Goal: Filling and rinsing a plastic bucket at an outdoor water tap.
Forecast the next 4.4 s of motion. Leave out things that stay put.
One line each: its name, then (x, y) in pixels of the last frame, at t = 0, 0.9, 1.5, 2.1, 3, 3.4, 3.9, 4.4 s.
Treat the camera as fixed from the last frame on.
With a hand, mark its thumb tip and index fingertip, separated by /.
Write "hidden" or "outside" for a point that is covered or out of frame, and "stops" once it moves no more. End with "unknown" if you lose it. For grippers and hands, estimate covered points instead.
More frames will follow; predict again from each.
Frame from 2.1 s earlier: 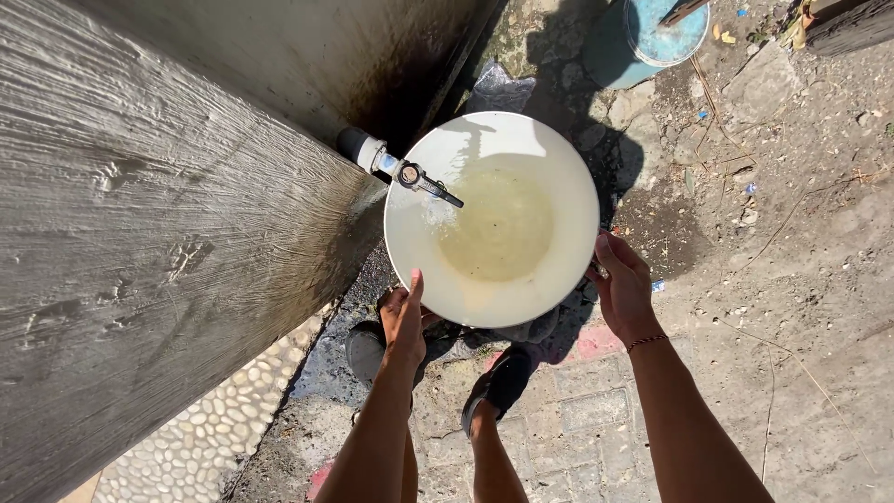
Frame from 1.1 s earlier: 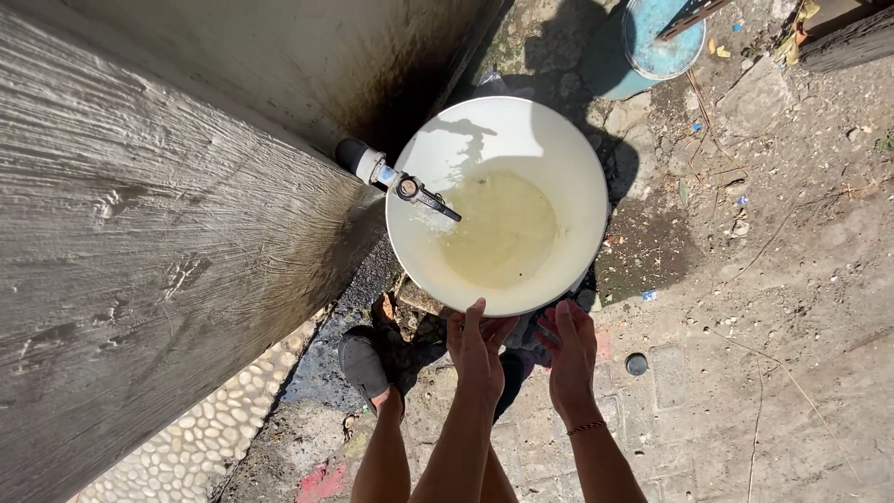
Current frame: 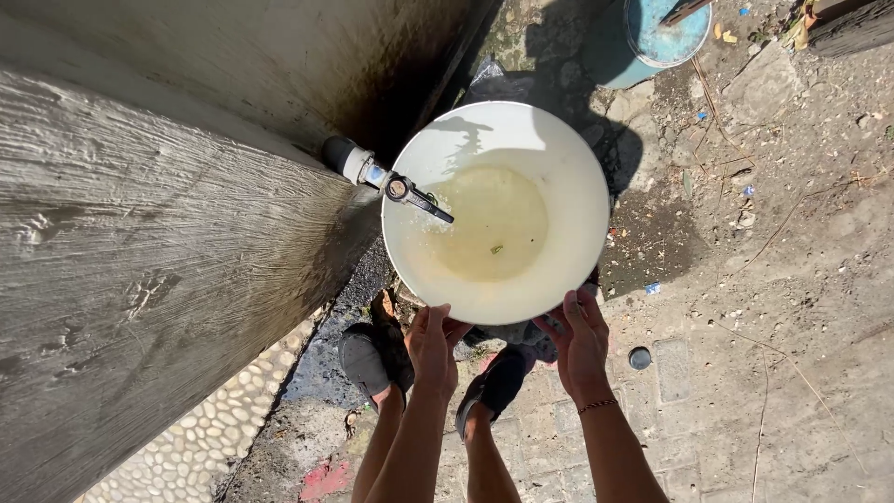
yellow plastic bucket with white rim: (494, 214) (481, 229) (562, 233) (659, 180) (651, 151) (640, 129) (644, 120) (646, 119)
left hand: (444, 307)/(448, 304) (439, 324)/(444, 319) (468, 255)/(473, 260) (434, 179)/(449, 178) (432, 174)/(435, 174) (434, 131)/(458, 141) (441, 145)/(458, 145) (439, 141)/(448, 144)
right hand: (576, 291)/(568, 277) (587, 269)/(574, 264) (627, 252)/(629, 251) (588, 172)/(647, 179) (521, 161)/(570, 145) (506, 176)/(539, 147) (508, 187)/(541, 155) (512, 194)/(544, 166)

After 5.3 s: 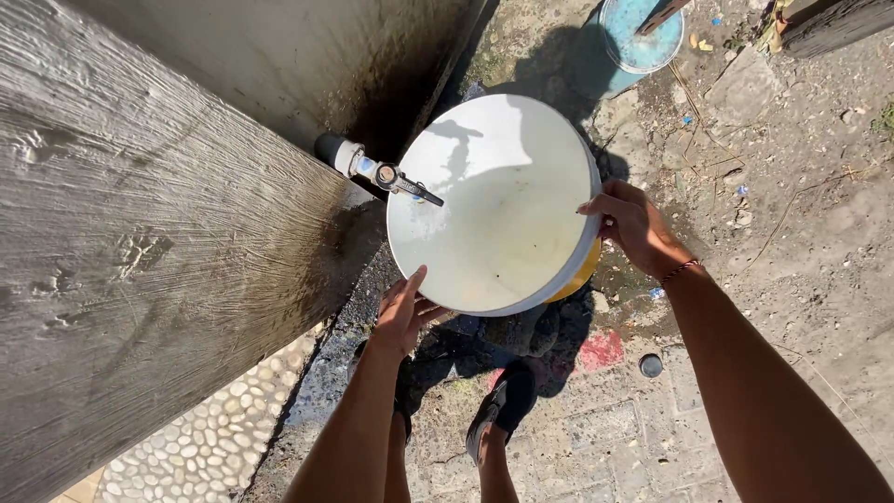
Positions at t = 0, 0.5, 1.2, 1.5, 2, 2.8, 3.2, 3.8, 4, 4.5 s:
yellow plastic bucket with white rim: (497, 207) (494, 208) (489, 196) (493, 196) (496, 201) (510, 251) (491, 250) (484, 243) stops
left hand: (423, 269)/(429, 277) (451, 293)/(453, 300) (447, 287)/(450, 297) (477, 288)/(477, 295) (470, 281)/(484, 294) (468, 323)/(478, 324) (441, 327)/(457, 331) (464, 337)/(464, 338) (448, 332)/(463, 339) (459, 324)/(470, 325)
right hand: (588, 199)/(591, 201) (449, 184)/(427, 192) (435, 194)/(428, 189) (493, 214)/(499, 198) (567, 233)/(578, 241) (512, 271)/(558, 267) (531, 265)/(567, 261) (548, 282)/(581, 283) (557, 269)/(582, 269) (550, 274)/(573, 276)

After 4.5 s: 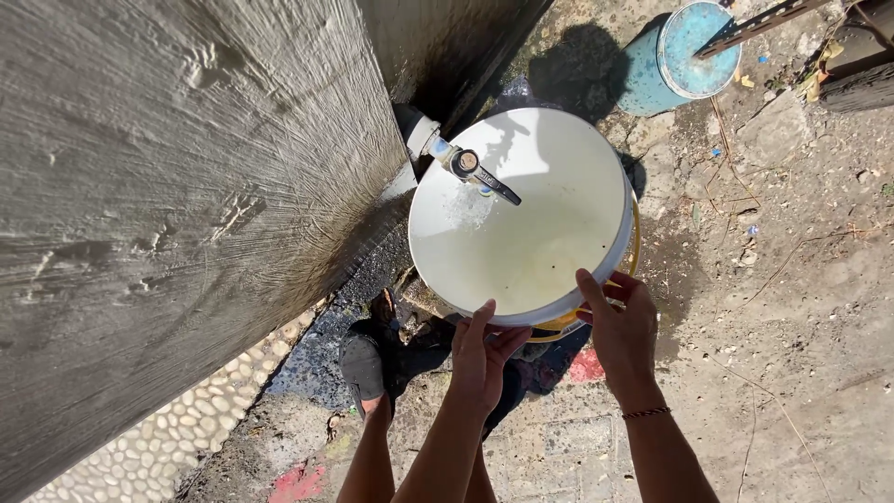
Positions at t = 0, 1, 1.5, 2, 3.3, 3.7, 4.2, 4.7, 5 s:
yellow plastic bucket with white rim: (524, 224) (527, 172) (517, 197) (526, 193) (523, 214) (515, 221) (521, 227) (516, 259) (526, 272)
left hand: (482, 306)/(491, 309) (442, 218)/(453, 240) (475, 277)/(498, 291) (479, 277)/(499, 280) (474, 291)/(494, 297) (439, 290)/(459, 295) (497, 330)/(486, 325) (436, 300)/(408, 298) (440, 286)/(427, 281)
right hand: (588, 268)/(605, 274) (594, 182)/(617, 191) (578, 219)/(603, 224) (578, 222)/(607, 229) (561, 254)/(593, 263) (580, 238)/(603, 241) (624, 253)/(617, 252) (613, 281)/(601, 273) (625, 311)/(599, 309)

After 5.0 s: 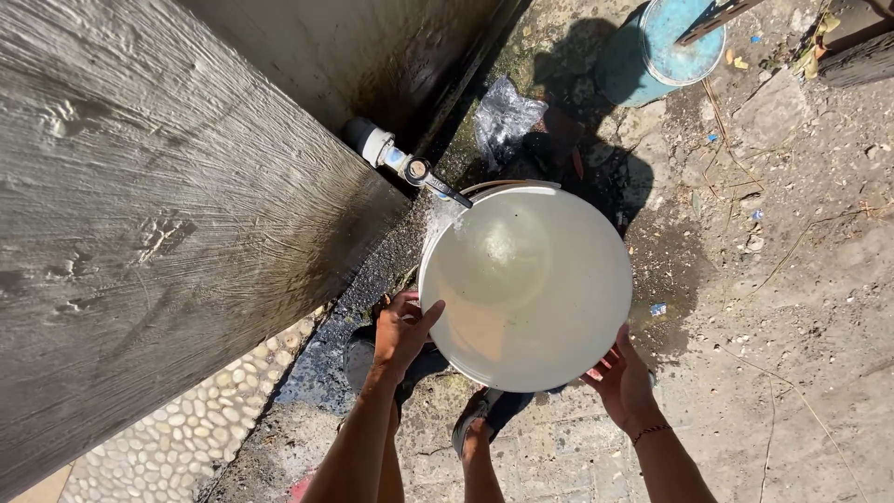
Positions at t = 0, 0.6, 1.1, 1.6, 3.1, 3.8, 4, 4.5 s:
yellow plastic bucket with white rim: (525, 286) (489, 257) (496, 245) (496, 251) (564, 215) (549, 198) (544, 199) (572, 202)
left hand: (439, 303)/(427, 297) (422, 313)/(443, 323) (469, 323)/(501, 326) (442, 326)/(463, 330) (454, 240)/(456, 231) (424, 225)/(434, 222) (444, 220)/(447, 214) (471, 264)/(473, 246)
right hand: (626, 323)/(602, 321) (581, 232)/(578, 243) (558, 240)/(570, 244) (565, 261)/(572, 264) (454, 244)/(479, 245) (435, 239)/(464, 212) (437, 264)/(465, 238) (450, 228)/(481, 210)

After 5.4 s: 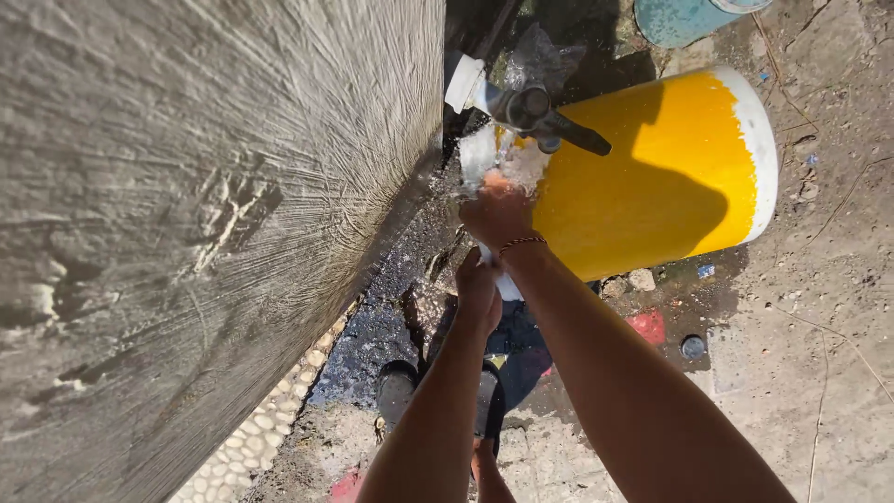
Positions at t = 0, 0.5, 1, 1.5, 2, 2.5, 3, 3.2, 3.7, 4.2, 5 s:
yellow plastic bucket with white rim: (626, 179) (631, 209) (612, 156) (579, 142) (591, 202) (579, 164) (549, 222) (551, 259) (508, 320) (522, 328) (538, 280)
left hand: (501, 264)/(496, 243) (485, 207)/(490, 211) (475, 201)/(476, 198) (514, 230)/(508, 210) (473, 206)/(475, 204) (490, 279)/(493, 269) (430, 295)/(415, 283) (452, 291)/(435, 281) (433, 337)/(405, 321) (459, 264)/(470, 242) (446, 277)/(434, 254)
right hand: (476, 210)/(485, 208) (480, 244)/(523, 214) (471, 209)/(471, 200) (466, 206)/(480, 183) (479, 265)/(508, 235) (465, 273)/(489, 231) (507, 381)/(511, 342) (514, 417)/(517, 378) (521, 456)/(521, 423) (547, 457)/(542, 423) (650, 378)/(625, 355)

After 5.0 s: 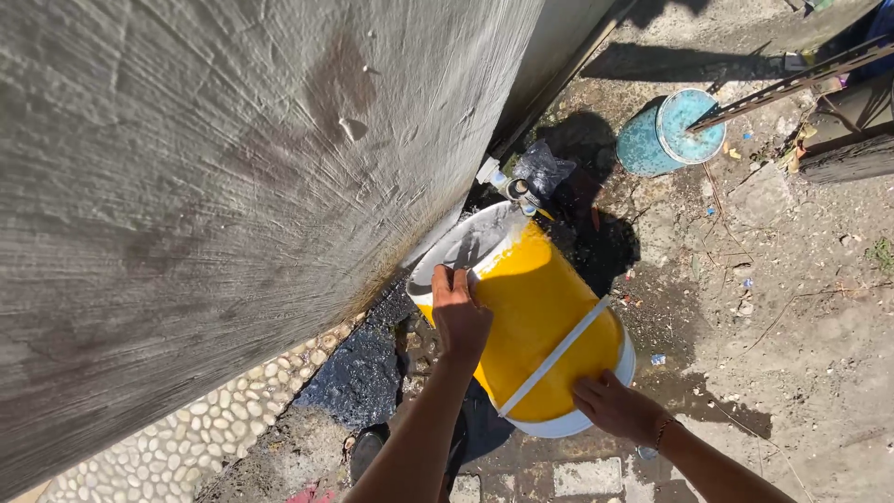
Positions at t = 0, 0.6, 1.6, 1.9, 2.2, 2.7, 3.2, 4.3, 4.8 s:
yellow plastic bucket with white rim: (525, 319) (536, 332) (519, 337) (524, 335) (554, 319) (590, 294) (564, 243) (559, 269) (565, 269)
left hand: (473, 297)/(469, 281) (504, 294)/(505, 274) (479, 309)/(475, 290) (497, 293)/(492, 271) (539, 266)/(537, 243) (513, 226)/(518, 226) (474, 268)/(468, 287) (498, 309)/(485, 320) (493, 312)/(498, 323)
right hand: (595, 412)/(579, 392) (596, 443)/(583, 415) (588, 441)/(577, 418) (592, 442)/(579, 414) (582, 434)/(573, 395) (583, 294)/(602, 307) (607, 250)/(612, 262) (556, 278)/(593, 287) (595, 271)/(634, 273)

